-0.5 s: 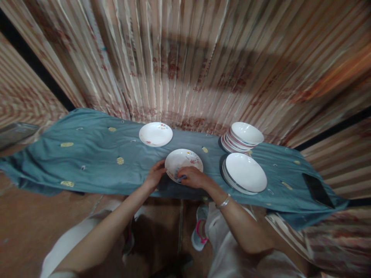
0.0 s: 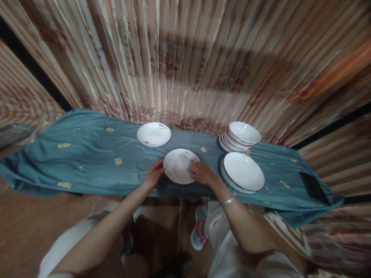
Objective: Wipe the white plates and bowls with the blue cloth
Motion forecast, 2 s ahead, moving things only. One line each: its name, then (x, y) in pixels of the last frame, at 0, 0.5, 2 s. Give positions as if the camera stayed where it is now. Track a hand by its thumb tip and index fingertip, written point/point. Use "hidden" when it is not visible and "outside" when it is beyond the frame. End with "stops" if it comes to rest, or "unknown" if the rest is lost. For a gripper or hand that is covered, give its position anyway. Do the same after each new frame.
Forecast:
blue cloth: (190, 165) (188, 158) (204, 172)
right hand: (193, 173)/(189, 173) (191, 162)/(187, 163) (200, 165)/(202, 171)

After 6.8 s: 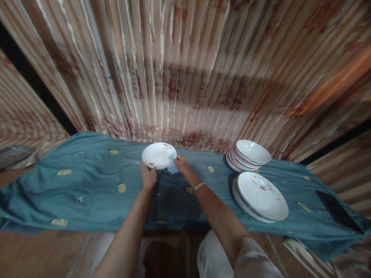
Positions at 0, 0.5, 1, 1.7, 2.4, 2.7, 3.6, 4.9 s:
white floral plate: (159, 155) (159, 157) (163, 159) (185, 181) (199, 191) stops
blue cloth: (172, 164) (172, 167) (176, 172) (206, 205) (203, 189) (206, 188) (189, 179) (200, 212)
right hand: (173, 160)/(171, 161) (173, 163)/(172, 164) (177, 167)/(176, 170) (206, 194)/(200, 197) (208, 191)/(205, 180) (209, 187)/(208, 178) (191, 183)/(187, 172) (197, 204)/(202, 214)

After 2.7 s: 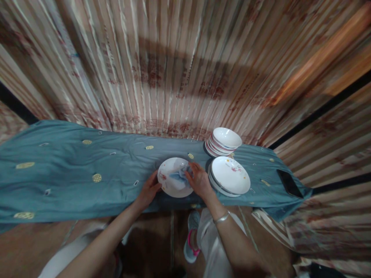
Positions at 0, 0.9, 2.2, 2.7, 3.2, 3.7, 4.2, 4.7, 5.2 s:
blue cloth: (184, 174) (168, 166) (175, 195) (188, 187) (183, 178) (173, 173) (168, 182) (171, 188) (184, 187)
right hand: (186, 172)/(186, 164) (170, 170)/(166, 160) (173, 187)/(177, 196) (185, 177)/(187, 183) (183, 173)/(182, 175) (175, 173)/(170, 172) (171, 182)/(164, 182) (178, 190)/(171, 194) (189, 187)/(184, 191)

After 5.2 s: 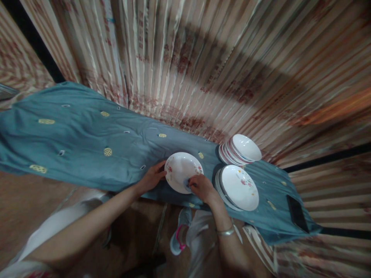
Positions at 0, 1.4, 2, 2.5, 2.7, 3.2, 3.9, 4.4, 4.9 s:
blue cloth: (187, 184) (190, 158) (179, 156) (169, 160) (167, 163) (167, 173) (172, 185) (186, 189) (194, 180)
left hand: (169, 173)/(173, 162) (169, 173)/(172, 162) (169, 173)/(172, 162) (166, 163)/(172, 163) (162, 158)/(172, 163) (161, 156)/(170, 164) (169, 168)/(170, 163) stops
right hand: (193, 185)/(187, 188) (192, 160)/(188, 156) (180, 159)/(177, 151) (171, 162)/(167, 157) (169, 164)/(164, 161) (166, 173)/(164, 175) (174, 190)/(173, 190) (190, 193)/(185, 195) (199, 184)/(193, 187)

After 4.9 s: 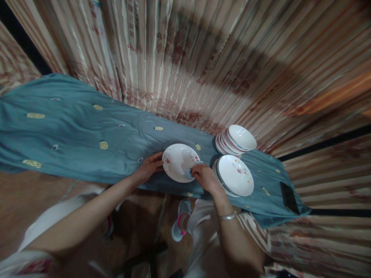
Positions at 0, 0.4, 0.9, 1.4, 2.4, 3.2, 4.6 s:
blue cloth: (191, 171) (195, 160) (195, 155) (190, 149) (172, 148) (161, 157) (191, 178)
left hand: (166, 162)/(167, 155) (166, 162)/(168, 155) (167, 162)/(167, 155) (167, 162)/(168, 155) (166, 160)/(168, 155) (154, 147)/(167, 154) (167, 161)/(167, 155)
right hand: (196, 175)/(191, 178) (198, 166)/(191, 168) (198, 159)/(192, 158) (194, 153)/(189, 150) (177, 149)/(172, 150) (167, 160)/(162, 162) (195, 181)/(190, 183)

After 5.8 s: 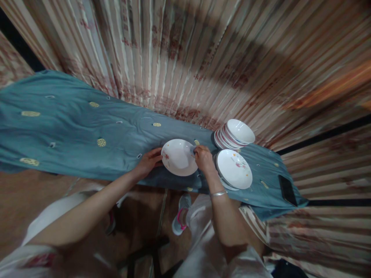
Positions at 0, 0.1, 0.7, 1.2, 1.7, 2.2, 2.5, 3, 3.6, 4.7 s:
blue cloth: (194, 151) (192, 150) (178, 147) (167, 153) (171, 164) (181, 167) (186, 162) (183, 151) (174, 159) (183, 166)
right hand: (197, 154)/(192, 154) (196, 153)/(190, 153) (181, 152)/(176, 150) (172, 156)/(166, 158) (174, 166)/(171, 170) (184, 168)/(181, 170) (189, 164)/(186, 167) (186, 155)/(182, 156) (176, 161)/(171, 161) (186, 167)/(187, 170)

